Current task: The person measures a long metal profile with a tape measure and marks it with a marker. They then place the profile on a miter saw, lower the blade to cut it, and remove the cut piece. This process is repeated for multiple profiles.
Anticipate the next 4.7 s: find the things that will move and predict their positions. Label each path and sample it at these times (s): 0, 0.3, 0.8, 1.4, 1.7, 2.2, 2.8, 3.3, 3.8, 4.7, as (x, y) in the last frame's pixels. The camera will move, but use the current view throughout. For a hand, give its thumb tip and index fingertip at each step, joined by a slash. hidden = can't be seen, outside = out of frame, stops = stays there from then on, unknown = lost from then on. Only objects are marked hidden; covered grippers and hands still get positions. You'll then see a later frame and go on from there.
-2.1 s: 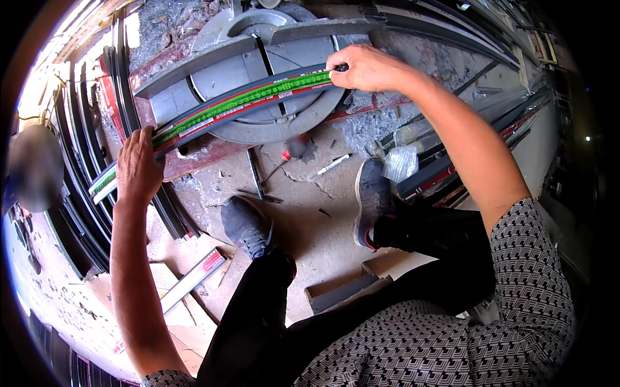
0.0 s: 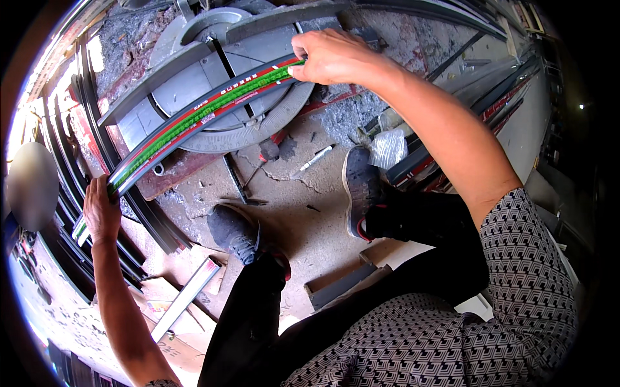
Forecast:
white marker pen: (317, 158) (317, 158) (317, 158) (317, 158) (317, 158) (317, 158) (317, 158) (317, 158) (317, 158) (332, 94)
left hand: (111, 192)/(105, 175) (111, 192)/(105, 176) (109, 193)/(105, 178) (112, 194)/(103, 172) (129, 193)/(114, 157) (295, 120)/(278, 75) (305, 116)/(273, 71) (298, 114)/(275, 68) (295, 116)/(274, 70) (305, 109)/(273, 70)
right hand: (297, 72)/(310, 55) (295, 71)/(308, 55) (291, 73)/(302, 56) (290, 73)/(299, 58) (290, 73)/(297, 57) (291, 73)/(293, 54) (289, 73)/(295, 54) (292, 41)/(315, 19) (303, 163)/(312, 177) (319, 103)/(321, 98)

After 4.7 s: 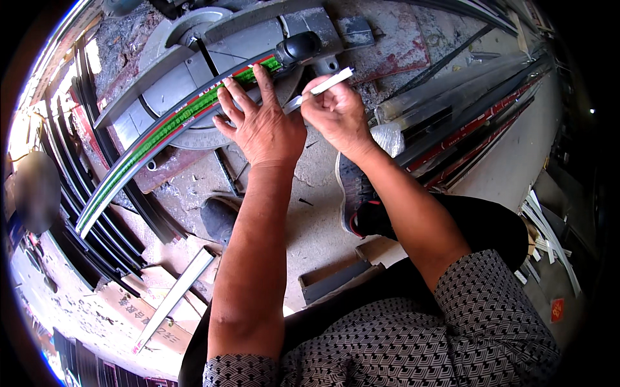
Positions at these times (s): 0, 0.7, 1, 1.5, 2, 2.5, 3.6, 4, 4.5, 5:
white marker pen: (323, 87) (335, 15) (276, 18) (270, 33) (269, 37) stops
right hand: (302, 98)/(304, 93) (306, 28)/(305, 21) (257, 34)/(262, 27) (263, 47)/(263, 42) stops

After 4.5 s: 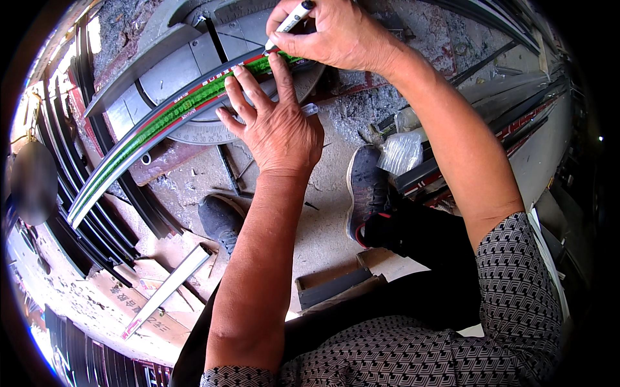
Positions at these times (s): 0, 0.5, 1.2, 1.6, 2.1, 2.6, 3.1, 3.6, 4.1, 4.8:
long metal profile with red film: (173, 118) (173, 118) (175, 118) (175, 118) (172, 118) (175, 117) (177, 115) (178, 115) (155, 130) (154, 131)
tape measure with green blade: (212, 91) (212, 91) (213, 90) (214, 89) (214, 89) (215, 89) (214, 87) (213, 86) (205, 98) (199, 97)
white marker pen: (290, 23) (290, 24) (309, 10) (386, 76) (340, 97) (339, 92) (321, 153) hidden hidden hidden
right hand: (281, 36)/(281, 30) (281, 39)/(281, 32) (291, 23)/(292, 14) (348, 77)/(354, 74) (317, 101)/(323, 100) (313, 92)/(317, 96) (307, 146)/(312, 154) (314, 127)/(321, 125) (334, 137)/(340, 138) (306, 54)/(320, 24)

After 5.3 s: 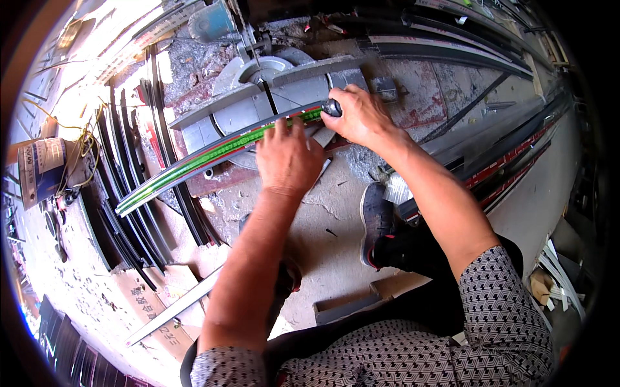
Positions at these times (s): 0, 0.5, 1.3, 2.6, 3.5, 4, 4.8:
long metal profile with red film: (213, 154) (221, 149) (224, 148) (213, 127) (215, 126) (210, 128) (204, 132)
tape measure with green blade: (249, 138) (264, 218) (269, 209) stops
left hand: (309, 140)/(295, 120) (192, 165)/(173, 155) (196, 163)/(190, 163) (170, 148)/(165, 150) (169, 148)/(165, 150) (185, 139)/(179, 139) (198, 133)/(187, 143)
right hand: (326, 114)/(335, 98) (323, 198)/(331, 184) (310, 132)/(314, 142) (280, 105)/(276, 115) (280, 106)/(276, 115) (281, 105)/(277, 115) outside/(346, 4)

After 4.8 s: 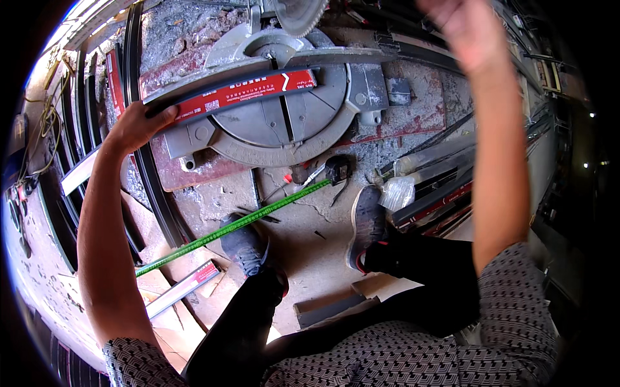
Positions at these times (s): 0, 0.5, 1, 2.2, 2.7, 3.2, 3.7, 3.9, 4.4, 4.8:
miter saw head with teal handle: (298, 14) hidden hidden (361, 95) (364, 92) stops

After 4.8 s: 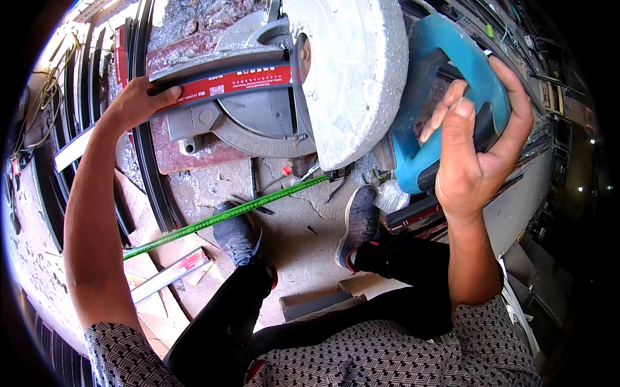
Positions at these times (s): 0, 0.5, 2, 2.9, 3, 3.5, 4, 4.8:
long metal profile with red film: (189, 91) (189, 91) (185, 92) (180, 93) (180, 93) (174, 93) (174, 92) (183, 89)
miter saw head with teal handle: (378, 87) (377, 88) (380, 75) (422, 56) (422, 58) (410, 68) (396, 70) (397, 70)
left hand: (183, 94)/(159, 102) (183, 94)/(159, 101) (175, 92)/(159, 96) (167, 93)/(157, 93) (167, 92)/(158, 93) (163, 91)/(151, 94) (165, 91)/(155, 93) (174, 92)/(158, 96)
right hand: (460, 101)/(490, 62) (459, 100)/(489, 62) (440, 103)/(479, 65) (415, 111)/(470, 76) (413, 114)/(467, 79) (400, 122)/(451, 92) (390, 131)/(437, 97) (424, 104)/(468, 65)

